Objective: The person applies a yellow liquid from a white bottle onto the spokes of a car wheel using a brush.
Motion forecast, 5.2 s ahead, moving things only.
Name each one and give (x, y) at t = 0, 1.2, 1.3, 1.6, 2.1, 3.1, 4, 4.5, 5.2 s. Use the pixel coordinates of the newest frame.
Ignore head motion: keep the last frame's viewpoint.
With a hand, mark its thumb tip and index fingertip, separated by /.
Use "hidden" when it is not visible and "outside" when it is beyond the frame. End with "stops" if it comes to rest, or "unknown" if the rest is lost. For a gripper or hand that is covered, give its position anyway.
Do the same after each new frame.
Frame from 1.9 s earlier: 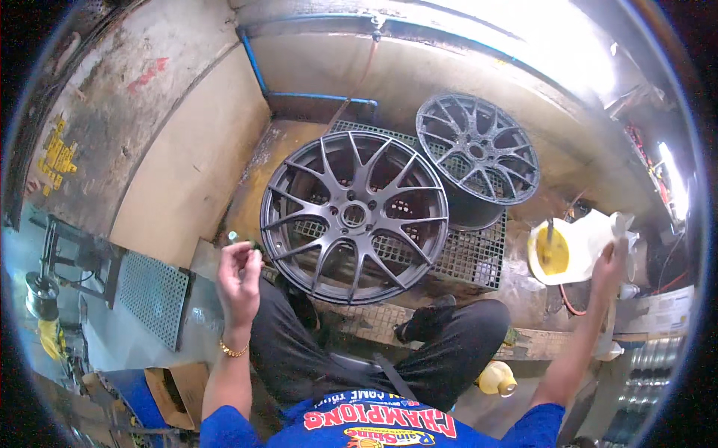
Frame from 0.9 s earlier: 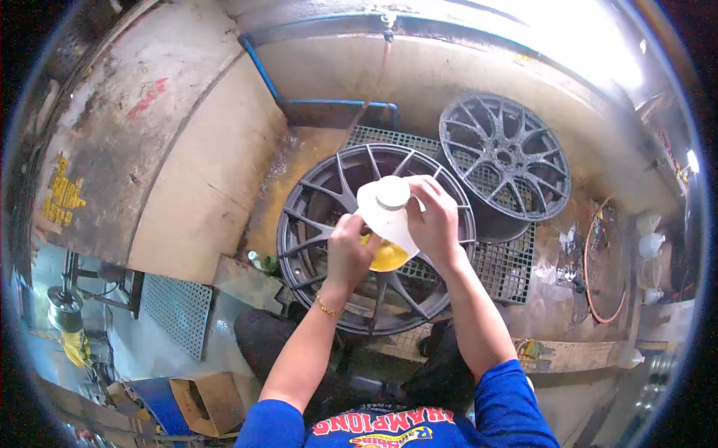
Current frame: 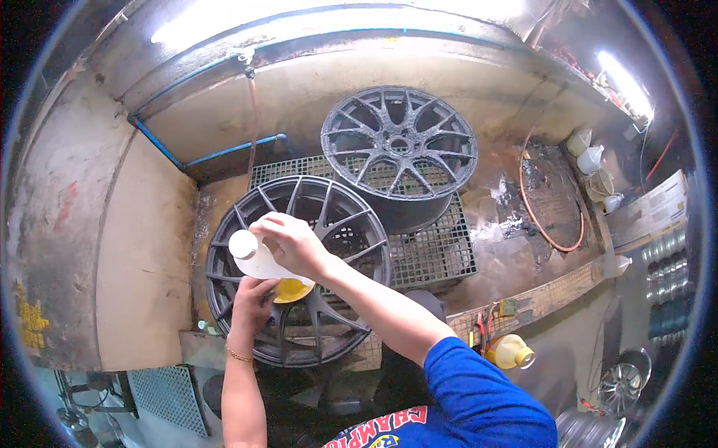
white cut-open plastic jug: (270, 262) (274, 259) (273, 259) (275, 257) (290, 242) (304, 236) (309, 236) (321, 235) (328, 231)
yellow-handled paintbrush: (270, 293) (251, 292) (251, 292) (257, 298) (272, 313) (277, 292) (301, 337) (309, 317) (335, 324)
left hand: (275, 296)/(276, 281) (227, 302)/(233, 302) (228, 301)/(232, 299) (235, 309)/(237, 304) (243, 317)/(252, 318) (270, 293)/(268, 291) (297, 350)/(295, 337) (309, 329)/(305, 317) (330, 329)/(333, 316)
right hand: (265, 239)/(255, 231) (274, 234)/(263, 226) (274, 235)/(263, 226) (274, 230)/(266, 223) (296, 213)/(287, 202) (314, 205)/(305, 194) (314, 205)/(306, 195) (326, 205)/(317, 196) (333, 200)/(324, 191)

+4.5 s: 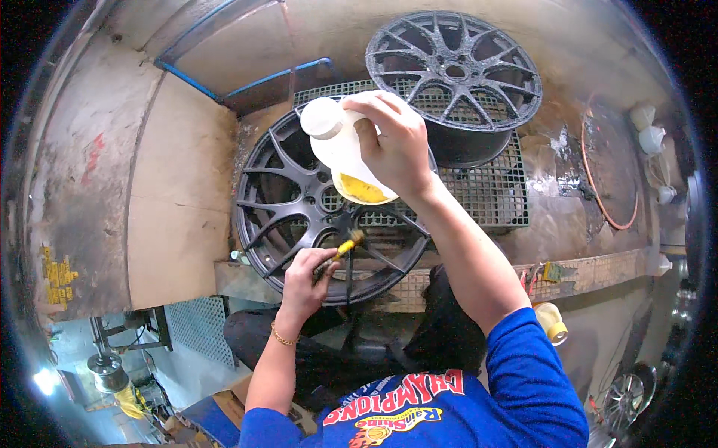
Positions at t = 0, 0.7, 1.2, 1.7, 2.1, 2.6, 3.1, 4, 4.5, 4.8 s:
white cut-open plastic jug: (350, 153) (359, 148) (362, 145) (359, 144) stops
yellow-handled paintbrush: (341, 250) (370, 259) (348, 218) (373, 234) (390, 248) (382, 253) (351, 241) (334, 225) (362, 232) (386, 262)
left hand: (336, 264)/(333, 250) (359, 265)/(364, 250) (345, 226)/(340, 218) (369, 243)/(365, 233) (381, 259)/(382, 247) (371, 247)/(368, 246) (337, 250)/(337, 237) (332, 235)/(330, 226) (359, 243)/(355, 232) (375, 279)/(376, 264)
right hand: (358, 118)/(345, 106) (367, 113)/(355, 101) (371, 109)/(362, 98) (375, 106)/(361, 94) (372, 108)/(359, 97) (362, 110)/(349, 100) stops

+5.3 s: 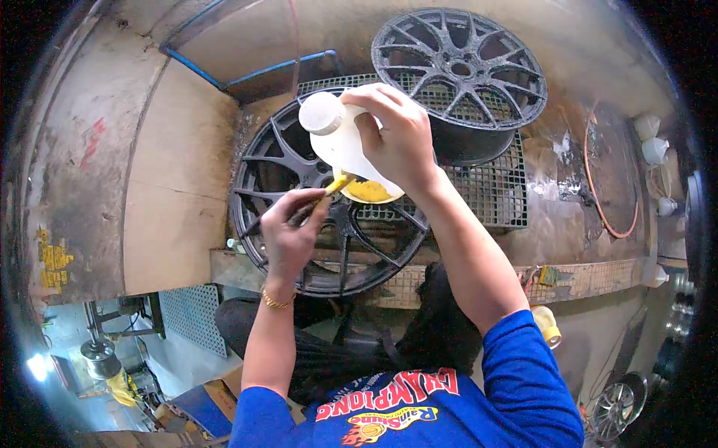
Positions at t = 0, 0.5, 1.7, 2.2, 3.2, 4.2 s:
white cut-open plastic jug: (350, 148) (357, 145) (390, 127) (389, 129) (387, 128) (380, 130)
yellow-handled paintbrush: (331, 188) (327, 189) (408, 255) (392, 277) (388, 258) (380, 246)
left hand: (324, 202)/(322, 192) (321, 195)/(318, 189) (403, 276)/(406, 267) (383, 300)/(391, 289) (383, 269)/(381, 259) (378, 259)/(377, 248)
right hand: (358, 115)/(344, 101) (367, 110)/(353, 96) (401, 92)/(390, 77) (399, 93)/(389, 79) (399, 93)/(388, 78) (406, 91)/(390, 77)

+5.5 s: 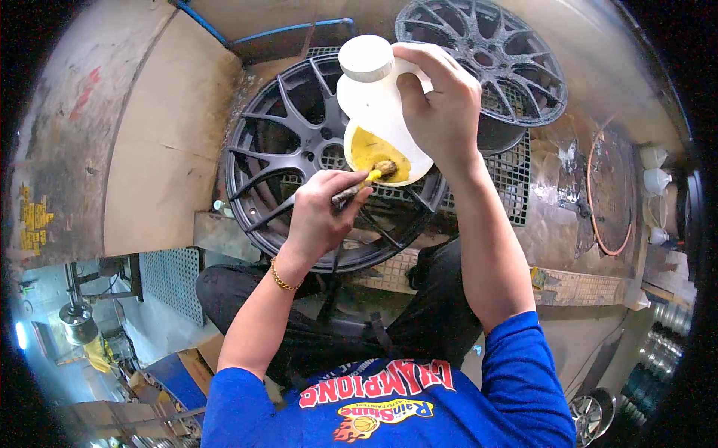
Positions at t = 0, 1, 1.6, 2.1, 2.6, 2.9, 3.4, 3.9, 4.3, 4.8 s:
yellow-handled paintbrush: (368, 179) (352, 266) (372, 270) (373, 271) (349, 279) (368, 275) (365, 280) (373, 277) (354, 286) (320, 288)
left hand: (366, 191)/(363, 171) (348, 277)/(346, 266) (359, 305)/(375, 281) (357, 305)/(375, 283) (338, 308)/(347, 291) (355, 300)/(362, 285) (353, 311)/(363, 293) (363, 309)/(374, 290) (346, 318)/(356, 299) (311, 319)/(320, 302)
right hand: (408, 70)/(392, 50) (396, 73)/(381, 55) (395, 74)/(382, 56) (397, 73)/(385, 54) (393, 69)/(383, 49) (398, 71)/(385, 52) (390, 70)/(376, 51) stops

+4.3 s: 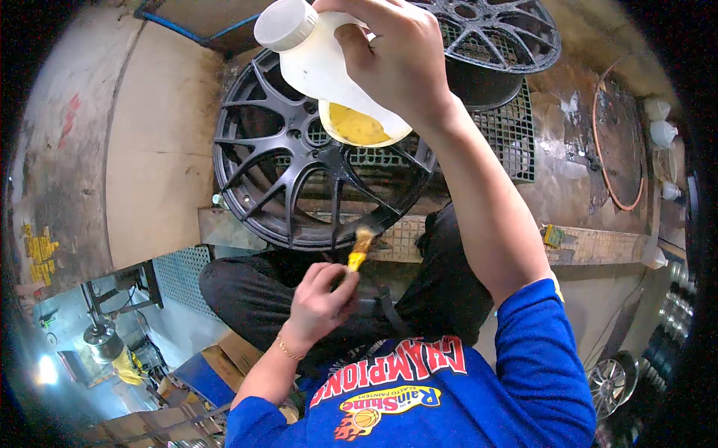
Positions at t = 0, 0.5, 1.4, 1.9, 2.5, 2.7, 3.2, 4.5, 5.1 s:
white cut-open plastic jug: (332, 75) (335, 78) (333, 74) (328, 78) (312, 94) (317, 89) (324, 82) stops
yellow-handled paintbrush: (355, 261) (319, 267) (314, 248) (306, 235) (309, 159) (278, 183) (347, 230) (329, 221) (326, 240)
left hand: (350, 296)/(357, 275) (314, 301)/(320, 283) (302, 275)/(310, 260) (295, 260)/(302, 243) (299, 175)/(297, 164) (266, 197)/(261, 189) (341, 241)/(339, 232) (323, 253)/(330, 238) (318, 255)/(322, 243)
right hand: (343, 23)/(320, 5) (347, 24)/(324, 5) (344, 23)/(319, 4) (343, 25)/(320, 8) (321, 51)/(298, 35) (329, 48)/(303, 33) (342, 37)/(317, 22) (339, 36)/(314, 21) (334, 39)/(310, 17)

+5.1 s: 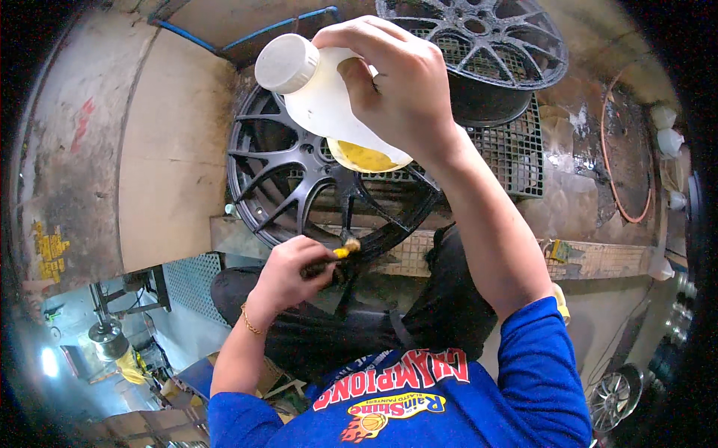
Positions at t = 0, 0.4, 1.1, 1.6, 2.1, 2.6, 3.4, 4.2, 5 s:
white cut-open plastic jug: (331, 105) (330, 106) (326, 107) (324, 111) (327, 115) (314, 125) (294, 144) (295, 143) (299, 140)
yellow-handled paintbrush: (335, 255) (344, 257) (361, 248) (316, 269) (364, 260) (296, 195) (265, 235) (319, 285) (306, 289)
left hand: (328, 269)/(331, 258) (341, 275)/(343, 265) (359, 260)/(357, 249) (308, 282)/(307, 273) (359, 277)/(359, 266) (291, 213)/(282, 202) (251, 243)/(251, 239) (318, 303)/(314, 295) (307, 314)/(304, 304)
right hand: (344, 64)/(319, 44) (345, 62)/(320, 45) (343, 59)/(317, 41) (341, 59)/(312, 46) (339, 70)/(316, 56) (325, 79)/(302, 64) (301, 97)/(271, 88) (297, 94)/(270, 86) (307, 93)/(274, 79)

